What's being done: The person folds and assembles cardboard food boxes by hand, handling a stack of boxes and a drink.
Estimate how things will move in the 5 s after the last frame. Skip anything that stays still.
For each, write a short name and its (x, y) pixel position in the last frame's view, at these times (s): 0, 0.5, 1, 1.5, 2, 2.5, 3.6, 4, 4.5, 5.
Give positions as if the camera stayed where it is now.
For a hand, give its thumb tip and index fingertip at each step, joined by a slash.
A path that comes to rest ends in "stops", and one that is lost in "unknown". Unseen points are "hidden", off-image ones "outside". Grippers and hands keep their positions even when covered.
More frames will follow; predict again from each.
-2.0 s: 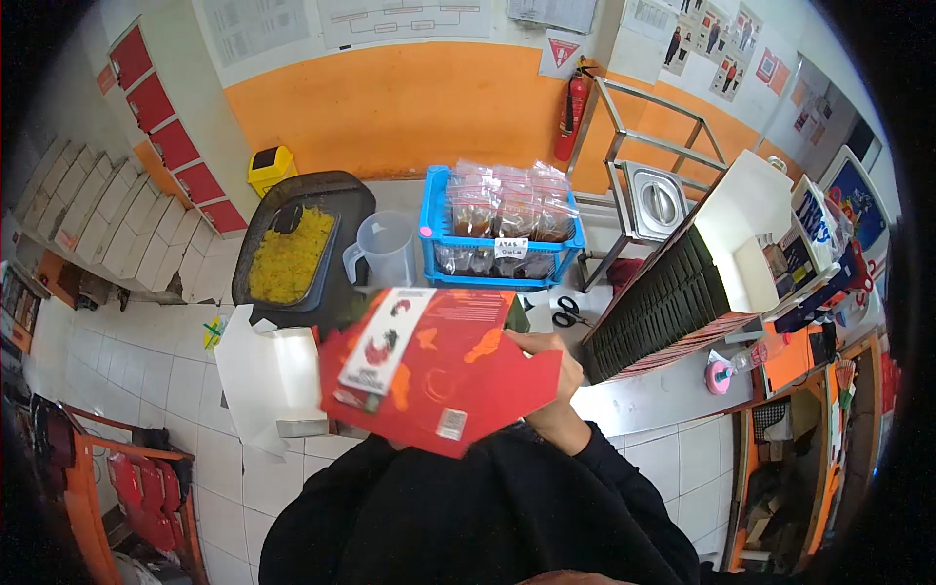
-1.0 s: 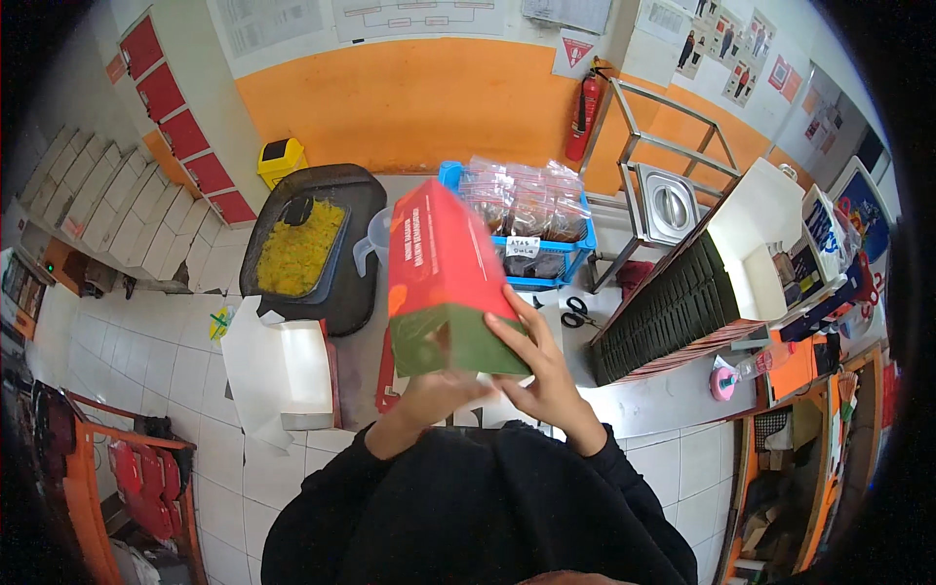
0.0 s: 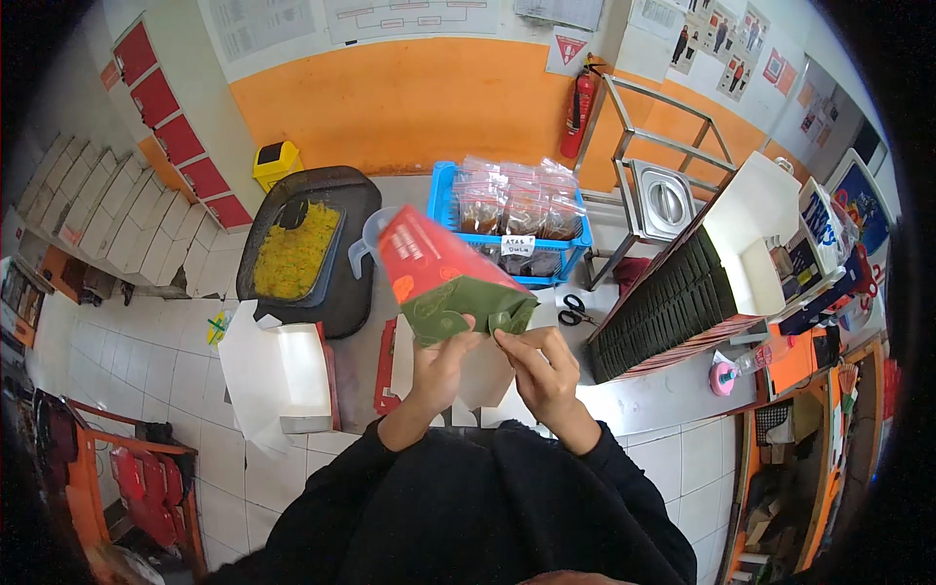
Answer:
red and green cardboard food box: (450, 285) (432, 303) (430, 330) (385, 342) (365, 341) (296, 342) (271, 377) stops
red and green cardboard food box: (490, 402) (490, 402) (490, 402) (490, 402) (490, 402) (490, 402) (480, 355) (472, 356) (468, 356) (471, 341)
left hand: (465, 330)/(469, 320) (506, 352)/(506, 330) (477, 327)/(482, 319) (465, 343)/(466, 330) (461, 356)/(459, 344) (405, 410)/(414, 377) (335, 415)/(316, 395) (414, 374)/(395, 353) (414, 309)/(453, 312) (457, 308)/(470, 290)
right hand: (509, 353)/(499, 331) (484, 358)/(513, 338) (495, 338)/(503, 327) (492, 344)/(497, 342) (465, 351)/(474, 322) (454, 394)/(452, 314) (543, 360)/(568, 337) (539, 355)/(555, 338) (543, 373)/(529, 351) (521, 375)/(508, 342)

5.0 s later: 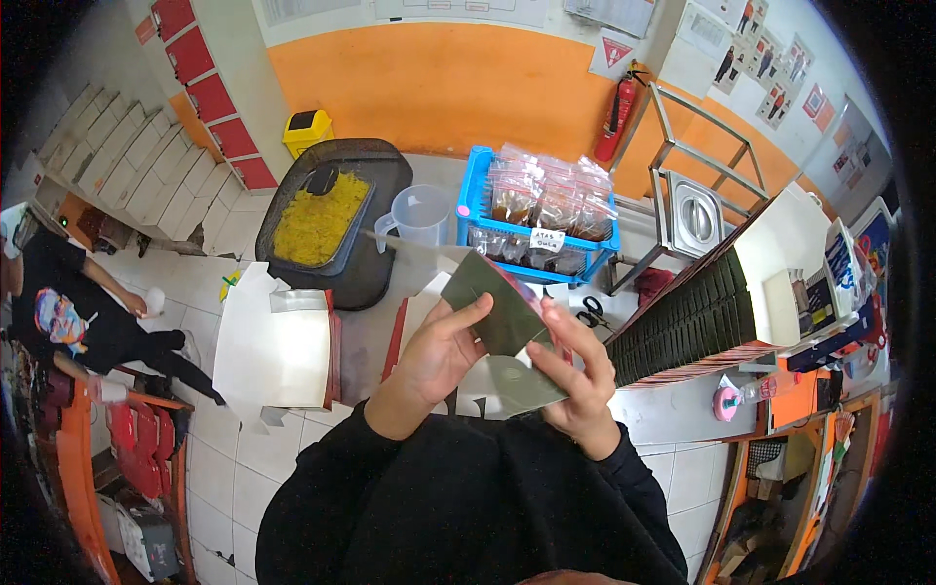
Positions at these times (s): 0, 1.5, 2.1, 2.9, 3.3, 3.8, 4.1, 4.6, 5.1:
red and green cardboard food box: (497, 329) (445, 359) (508, 299) (489, 231) (466, 278) (470, 262) (458, 279) (471, 322) (469, 295)
left hand: (483, 294)/(497, 278) (493, 367)/(492, 321) (484, 359)/(486, 320) (464, 317)/(457, 282) (483, 321)/(474, 288) (486, 312)/(486, 289) (511, 342)/(510, 321) (498, 323)/(503, 309) (490, 322)/(489, 309)
right hand: (539, 370)/(531, 335) (513, 350)/(516, 332) (595, 290)/(600, 262) (564, 324)/(566, 309) (546, 344)/(540, 306) (520, 342)/(523, 306) (494, 358)/(519, 330) (528, 336)/(539, 328) (514, 340)/(516, 328)

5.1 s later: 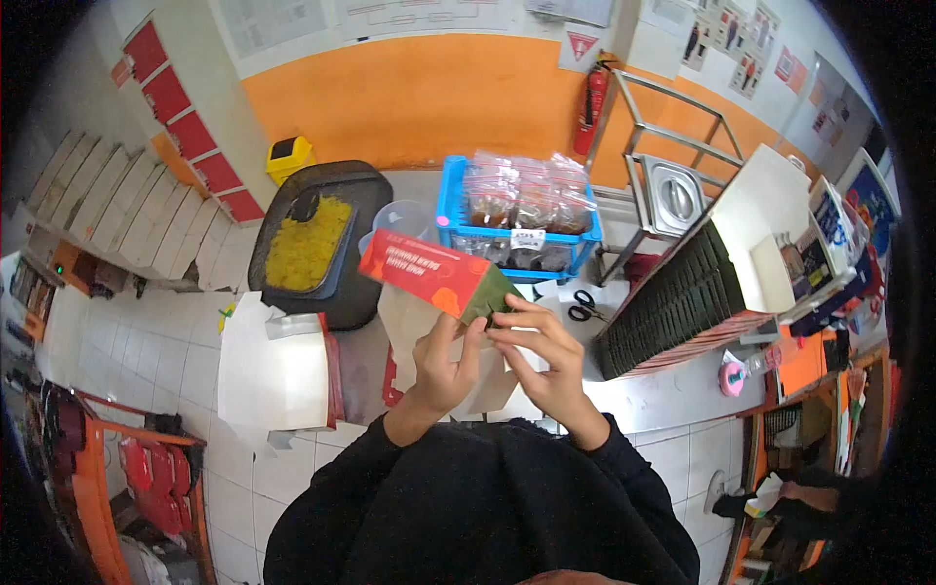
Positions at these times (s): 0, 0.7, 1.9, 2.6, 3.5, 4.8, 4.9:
red and green cardboard food box: (443, 300) (258, 338) (266, 359) stops
red and green cardboard food box: hidden (476, 351) (454, 318) (430, 280) (431, 361) (440, 300) (443, 285)
left hand: (478, 325)/(476, 313) (315, 393)/(315, 378) (443, 323)/(457, 311) (473, 327)/(499, 321) (478, 357)/(477, 319) (449, 396)/(470, 332) (454, 366)/(469, 319)
right hand: (504, 341)/(503, 329) (539, 355)/(567, 321) (532, 376)/(517, 327) (480, 370)/(492, 314) (497, 355)/(506, 322) (488, 396)/(487, 310) (498, 373)/(484, 309)

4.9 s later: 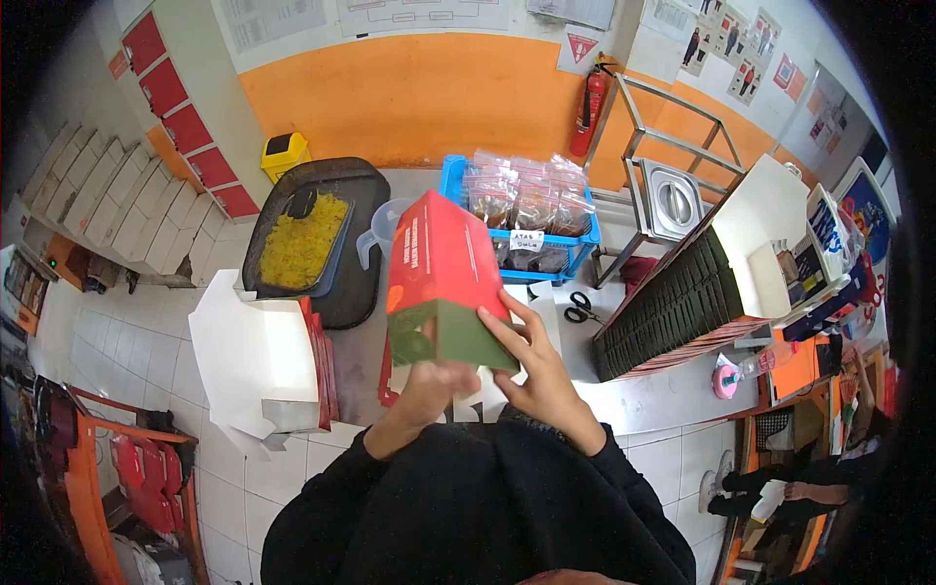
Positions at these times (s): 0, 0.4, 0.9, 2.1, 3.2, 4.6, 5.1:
red and green cardboard food box: (446, 285) (455, 319) (441, 302) (402, 325) (249, 374) (247, 367) (257, 365)
red and green cardboard food box: (483, 383) (483, 383) (483, 383) hidden (460, 360) (467, 359) (477, 352)
left hand: (455, 367)/(469, 319) (444, 329)/(433, 300) (442, 314)/(447, 293) (455, 321)/(458, 308) (288, 456)/(290, 439) (313, 414)/(299, 395) (409, 360)/(381, 349)
right hand: (497, 374)/(485, 310) (536, 319)/(543, 304) (515, 360)/(494, 321) (475, 337)/(481, 324) (483, 347)/(478, 343) (527, 332)/(528, 321) (535, 358)/(562, 336)

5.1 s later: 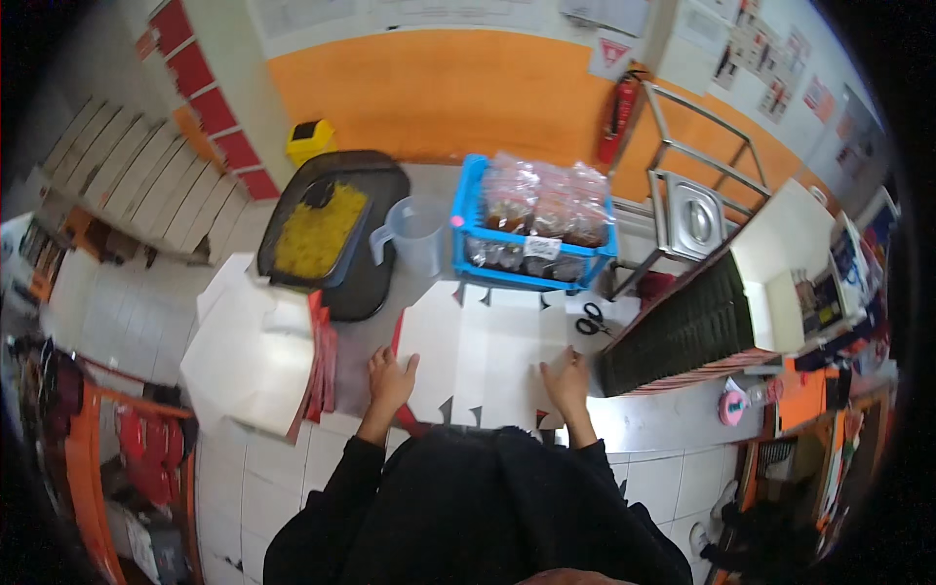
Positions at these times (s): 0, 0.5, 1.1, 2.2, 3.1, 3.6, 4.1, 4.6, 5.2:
red and green cardboard food box: (483, 355) (498, 354) (464, 337) (432, 323) (455, 346) (431, 319) (441, 314) (436, 268) (431, 320)
left hand: (415, 358)/(388, 345) (430, 354)/(414, 337) (437, 324)/(433, 300) (474, 379)/(473, 348) (474, 392)/(474, 358) (433, 426)/(438, 344) (421, 433)/(433, 365) (418, 338)/(407, 308) (432, 328)/(436, 315)
right hand: (541, 365)/(570, 345) (539, 350)/(553, 347) (517, 385)/(509, 333) (482, 387)/(475, 378) (499, 348)/(542, 296) (479, 433)/(485, 327) (480, 394)/(490, 310) (517, 340)/(517, 315) (499, 368)/(481, 334)

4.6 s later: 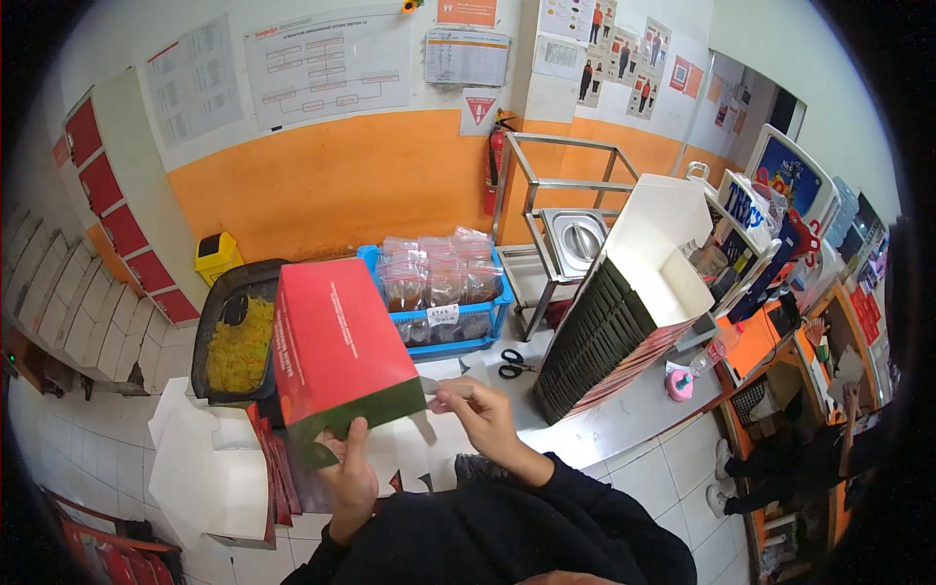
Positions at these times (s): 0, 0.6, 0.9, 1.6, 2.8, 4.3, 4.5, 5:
red and green cardboard food box: (344, 358) (353, 402) (355, 377) (384, 416) (171, 434) (203, 463) stops
red and green cardboard food box: (417, 443) (417, 443) (417, 443) hidden (420, 425) (379, 407) (384, 412) (364, 384)
left hand: (353, 423)/(336, 400) (364, 413)/(365, 400) (388, 415)/(388, 398) (393, 410)/(396, 393) (248, 484)/(246, 464) (401, 408)/(400, 389) (397, 409)/(406, 384) (395, 416)/(417, 394)
right hand: (441, 402)/(435, 381) (435, 431)/(406, 406) (417, 426)/(413, 403) (420, 425)/(416, 414) (476, 420)/(495, 381) (456, 440)/(434, 411) (431, 441)/(419, 409) (424, 436)/(416, 401)

